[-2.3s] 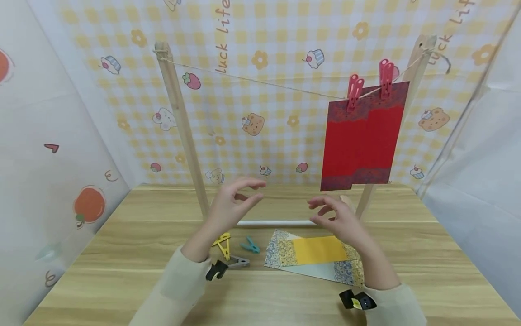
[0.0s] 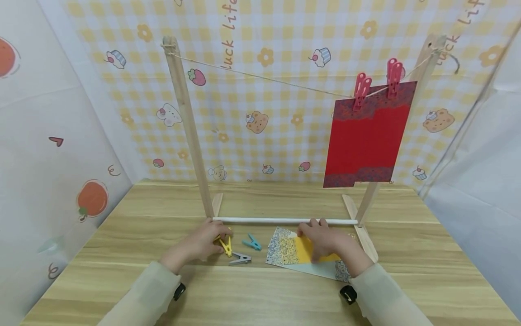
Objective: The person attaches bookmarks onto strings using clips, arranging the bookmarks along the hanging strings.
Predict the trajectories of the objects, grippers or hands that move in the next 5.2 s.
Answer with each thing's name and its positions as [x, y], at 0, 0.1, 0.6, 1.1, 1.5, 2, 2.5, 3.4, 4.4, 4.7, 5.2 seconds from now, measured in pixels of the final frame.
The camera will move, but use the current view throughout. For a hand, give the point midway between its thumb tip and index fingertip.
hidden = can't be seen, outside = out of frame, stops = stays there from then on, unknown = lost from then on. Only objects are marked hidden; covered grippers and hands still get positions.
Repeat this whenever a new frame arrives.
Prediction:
yellow bookmark with patterned ends: [318, 249] [318, 249] [319, 247] [320, 248] [321, 249] [321, 251] [320, 247] [315, 232] [311, 202] [311, 194] [311, 180]
yellow plastic clip: [227, 246] [227, 247] [227, 249] [234, 251] [235, 250] [237, 247] [241, 246] [249, 224] [260, 192] [260, 180] [270, 158]
left hand: [224, 245] [223, 245] [222, 246] [226, 248] [228, 246] [233, 245] [238, 246] [245, 224] [257, 191] [256, 178] [267, 156]
right hand: [305, 252] [305, 252] [305, 251] [304, 245] [310, 246] [309, 245] [310, 241] [307, 224] [311, 192] [314, 182] [315, 168]

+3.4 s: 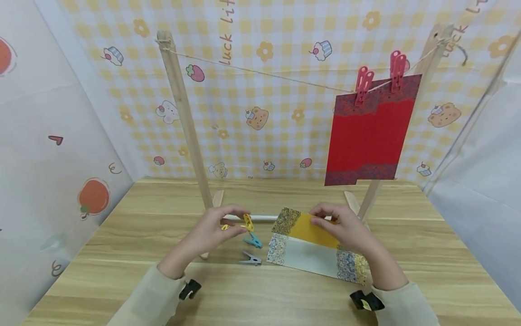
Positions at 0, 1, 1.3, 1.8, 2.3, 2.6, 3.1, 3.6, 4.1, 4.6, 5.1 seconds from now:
yellow bookmark with patterned ends: [316, 231] [311, 201] [311, 193] [311, 178] [312, 166] [314, 161] [314, 153] [312, 147] [314, 142] [320, 140] [324, 142]
yellow plastic clip: [248, 223] [259, 190] [258, 178] [268, 155] [275, 135] [279, 122] [288, 102] [300, 81] [309, 75] [319, 76] [324, 82]
left hand: [245, 223] [257, 189] [255, 176] [266, 154] [273, 133] [278, 120] [289, 99] [302, 75] [310, 62] [323, 65] [327, 72]
right hand: [308, 223] [312, 190] [314, 180] [316, 166] [320, 153] [323, 148] [325, 140] [324, 133] [325, 129] [332, 126] [336, 128]

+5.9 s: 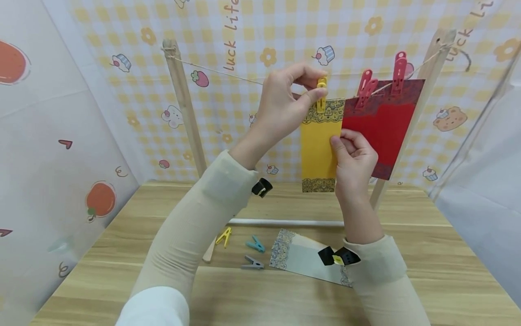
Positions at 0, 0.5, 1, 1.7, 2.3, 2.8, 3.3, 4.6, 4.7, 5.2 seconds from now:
left hand: [325, 82] [325, 81] [319, 83] [310, 88] [311, 111] [298, 139] [271, 173] [250, 234] [250, 236] [247, 242]
right hand: [332, 132] [330, 133] [330, 138] [341, 149] [351, 167] [338, 185] [313, 207] [294, 257] [294, 259] [300, 261]

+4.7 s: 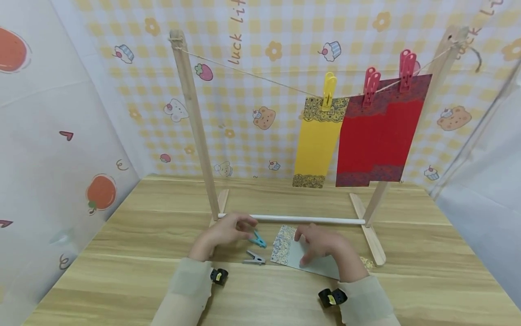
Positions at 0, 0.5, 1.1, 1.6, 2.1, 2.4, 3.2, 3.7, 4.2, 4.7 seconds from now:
pale green bookmark with patterned ends: [312, 256] [311, 257] [313, 258] [314, 259] [314, 257] [314, 256] [308, 249] [305, 242] [301, 234] [295, 225]
teal plastic clip: [258, 240] [258, 241] [258, 242] [258, 244] [257, 240] [257, 237] [256, 229] [253, 218] [249, 207] [248, 203]
left hand: [252, 232] [249, 237] [247, 242] [247, 245] [249, 238] [251, 236] [253, 225] [251, 215] [246, 202] [245, 199]
right hand: [296, 255] [302, 257] [305, 255] [305, 254] [306, 251] [304, 249] [297, 240] [293, 232] [291, 224] [290, 216]

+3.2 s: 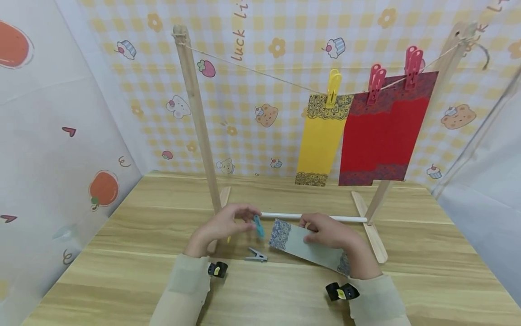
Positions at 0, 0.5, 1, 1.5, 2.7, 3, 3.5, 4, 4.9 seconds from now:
pale green bookmark with patterned ends: [310, 246] [307, 240] [303, 232] [298, 223] [298, 191] [300, 181] [299, 166] [298, 156] [297, 143]
teal plastic clip: [259, 226] [256, 216] [252, 205] [251, 200] [254, 162] [255, 151] [265, 133] [268, 107] [282, 74]
left hand: [255, 222] [253, 213] [248, 199] [247, 197] [250, 159] [252, 147] [262, 128] [266, 98] [282, 64]
right hand: [299, 238] [295, 230] [294, 221] [292, 213] [300, 183] [306, 172] [305, 156] [304, 144] [304, 129]

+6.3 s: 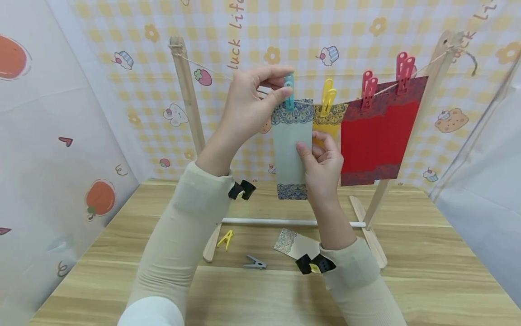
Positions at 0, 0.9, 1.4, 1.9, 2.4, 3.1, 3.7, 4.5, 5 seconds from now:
left hand: [291, 80] [286, 84] [274, 109] [254, 146] [244, 196] [243, 240] [248, 261] [244, 265] [242, 254]
right hand: [299, 137] [306, 156] [316, 177] [302, 212] [296, 235] [296, 248] [297, 253] [298, 250] [295, 240]

